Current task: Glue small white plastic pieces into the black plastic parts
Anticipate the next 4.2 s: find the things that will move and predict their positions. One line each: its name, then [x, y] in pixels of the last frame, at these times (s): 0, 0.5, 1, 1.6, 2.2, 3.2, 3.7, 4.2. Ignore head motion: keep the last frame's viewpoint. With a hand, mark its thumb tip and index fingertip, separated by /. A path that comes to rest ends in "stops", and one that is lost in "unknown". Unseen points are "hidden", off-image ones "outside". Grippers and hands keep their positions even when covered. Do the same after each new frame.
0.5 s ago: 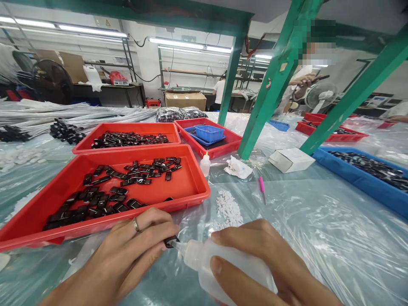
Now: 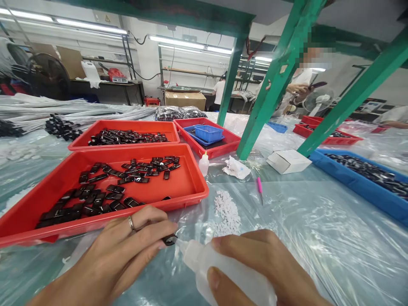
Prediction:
black plastic shell: [170, 240] [167, 233] [156, 214] [144, 189] [146, 194] [161, 227] [159, 235] hidden
small white oval plastic piece: [143, 235] [143, 235] [143, 235] [143, 235] [158, 234] [169, 222] hidden hidden
left hand: [154, 235]/[172, 227] [153, 232]/[171, 221] [151, 222]/[163, 208] [137, 191]/[152, 185] [142, 198]/[152, 189] [162, 232]/[174, 220] unknown

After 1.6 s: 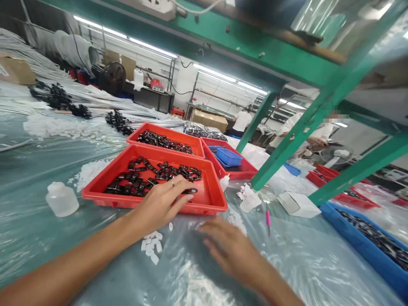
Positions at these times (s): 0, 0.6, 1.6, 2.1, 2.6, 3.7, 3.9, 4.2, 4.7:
black plastic shell: [191, 191] [190, 195] [198, 223] [203, 227] hidden [192, 232] [195, 233] [195, 233] [200, 234]
small white oval plastic piece: [171, 226] [181, 231] [219, 219] hidden hidden [205, 231] [208, 232] [206, 232] [214, 231]
left hand: [187, 191]/[195, 190] [190, 197]/[193, 193] [199, 227]/[207, 222] unknown
right hand: [216, 230]/[207, 227] [178, 237]/[180, 235] [211, 224]/[212, 224] [208, 231]/[200, 225] [235, 229]/[232, 229] [218, 246]/[221, 245] [213, 241]/[213, 243] [213, 231]/[217, 230] [211, 230]/[212, 231]

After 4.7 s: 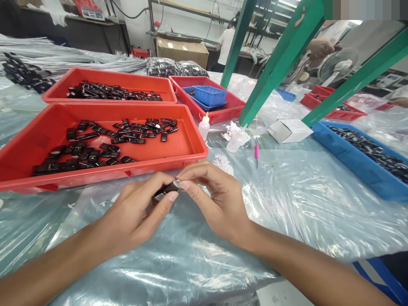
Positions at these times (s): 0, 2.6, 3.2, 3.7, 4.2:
left hand: [173, 191]/[177, 194] [152, 168]/[163, 162] [140, 164]/[139, 173] [111, 151]/[112, 144] [110, 143]/[113, 143]

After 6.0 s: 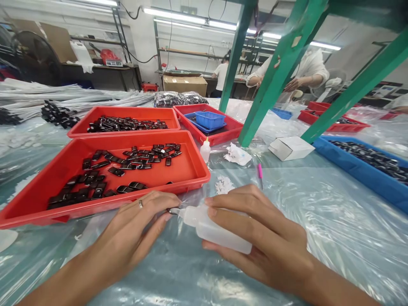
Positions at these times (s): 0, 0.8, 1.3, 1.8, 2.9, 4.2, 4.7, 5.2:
translucent glue squeeze bottle: [218, 228] [223, 233] [223, 236] [243, 194] [220, 233] [240, 161] stops
black plastic shell: [173, 211] [173, 209] [172, 209] [170, 204] [174, 212] [156, 184] [151, 180] [162, 187]
left hand: [166, 212]/[178, 203] [161, 211]/[176, 204] [161, 210]/[176, 203] [162, 210]/[172, 199] [163, 218]/[174, 203] [153, 189]/[161, 181] [145, 181]/[158, 176] [153, 192]/[167, 185]
right hand: [209, 236]/[208, 219] [214, 237]/[211, 222] [217, 235]/[210, 226] [226, 201]/[236, 185] [218, 238]/[207, 229] [243, 158]/[252, 145] [138, 246]/[143, 235] [173, 208]/[167, 208]

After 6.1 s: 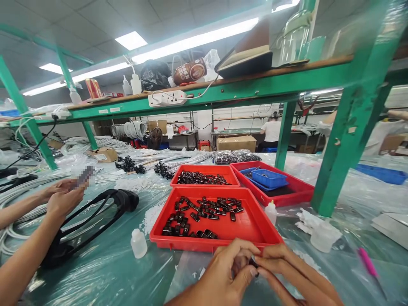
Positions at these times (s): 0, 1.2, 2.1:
black plastic shell: [253, 263] [247, 296] outside
small white oval plastic piece: [254, 258] [260, 299] outside
left hand: [260, 265]/[259, 256] [257, 304]/[253, 292] outside

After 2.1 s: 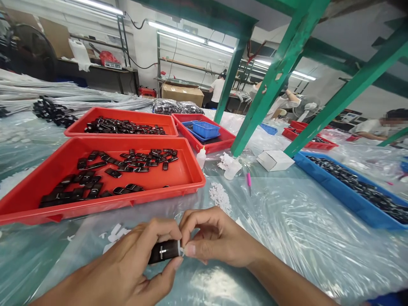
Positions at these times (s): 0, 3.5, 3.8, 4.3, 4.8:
translucent glue squeeze bottle: [231, 169] [231, 169] [231, 169] [231, 167] [215, 210]
black plastic shell: hidden hidden [134, 190] [130, 173] [168, 209]
left hand: [170, 251]/[176, 239] [135, 182]/[131, 191] [130, 188]/[140, 188] [131, 171]/[135, 173] [168, 214]/[168, 206]
right hand: [180, 258]/[183, 249] [238, 168]/[235, 168] [244, 164]/[243, 163] [226, 170]/[230, 167] [209, 223]/[208, 199]

